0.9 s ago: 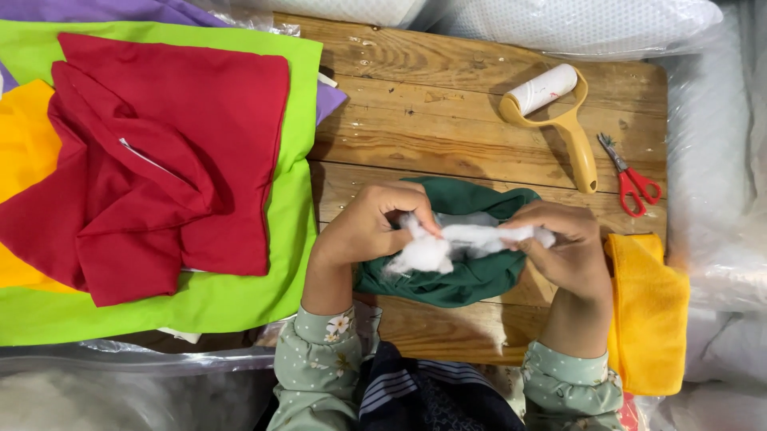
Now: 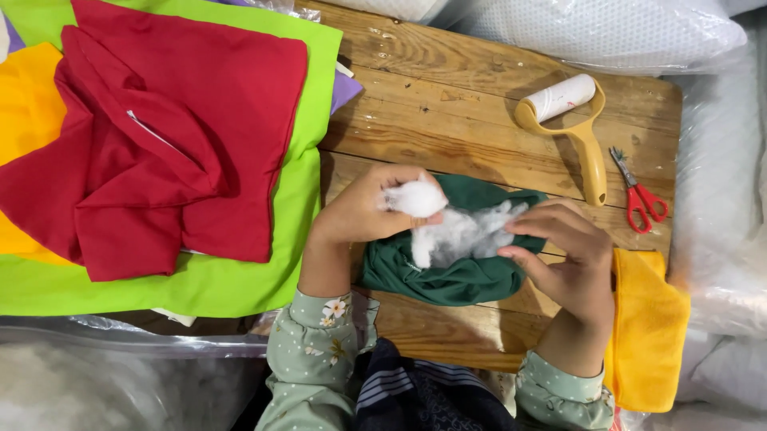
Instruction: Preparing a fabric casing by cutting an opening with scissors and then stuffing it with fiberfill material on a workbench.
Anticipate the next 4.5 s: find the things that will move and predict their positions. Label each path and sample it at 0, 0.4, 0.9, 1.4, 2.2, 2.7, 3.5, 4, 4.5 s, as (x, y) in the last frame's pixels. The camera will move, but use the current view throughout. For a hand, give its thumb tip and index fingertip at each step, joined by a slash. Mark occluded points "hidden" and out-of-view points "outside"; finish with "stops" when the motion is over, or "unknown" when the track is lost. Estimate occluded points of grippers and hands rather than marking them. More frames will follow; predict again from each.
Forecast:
dark green fabric casing: (451, 243) (451, 243) (451, 243) (451, 243) (451, 243) (451, 243) (457, 238) (459, 247) (489, 272)
white fiberfill clump: (439, 220) (448, 221) (441, 219) (422, 207) (455, 207) (466, 230) (468, 235) (468, 238) (476, 265)
left hand: (440, 220)/(442, 199) (458, 232)/(460, 208) (430, 214)/(433, 197) (444, 217)/(443, 191) (460, 217)/(455, 186) (461, 259)/(474, 223) (438, 212)/(450, 189) (423, 205)/(444, 217) (420, 273)/(432, 230)
right hand: (491, 244)/(500, 226) (488, 243)/(496, 214) (497, 233)/(507, 230) (456, 221)/(458, 223) (482, 225)/(484, 218) (491, 216)/(491, 211) (458, 251)/(441, 251) (490, 254)/(493, 219) (546, 261)/(551, 240)

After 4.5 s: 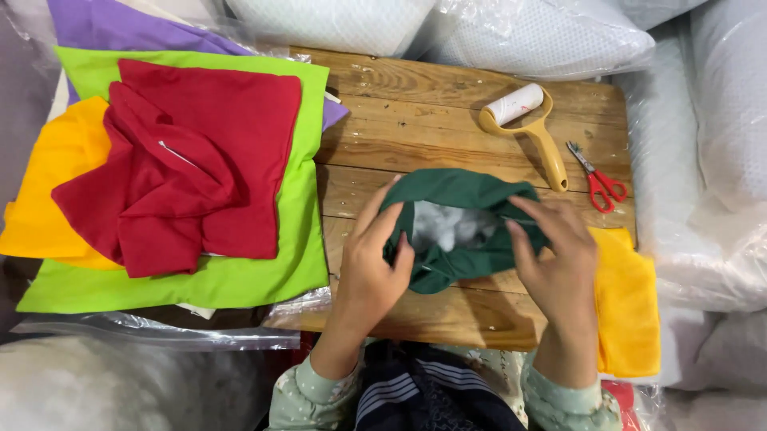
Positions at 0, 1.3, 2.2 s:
dark green fabric casing: (458, 227) (435, 268) (431, 274)
white fiberfill clump: (448, 225) hidden (415, 276)
left hand: (401, 232)/(407, 194) (391, 281)/(418, 227) (384, 279)/(408, 223)
right hand: (509, 221)/(509, 200) (420, 259)/(422, 256) (422, 283)/(413, 279)

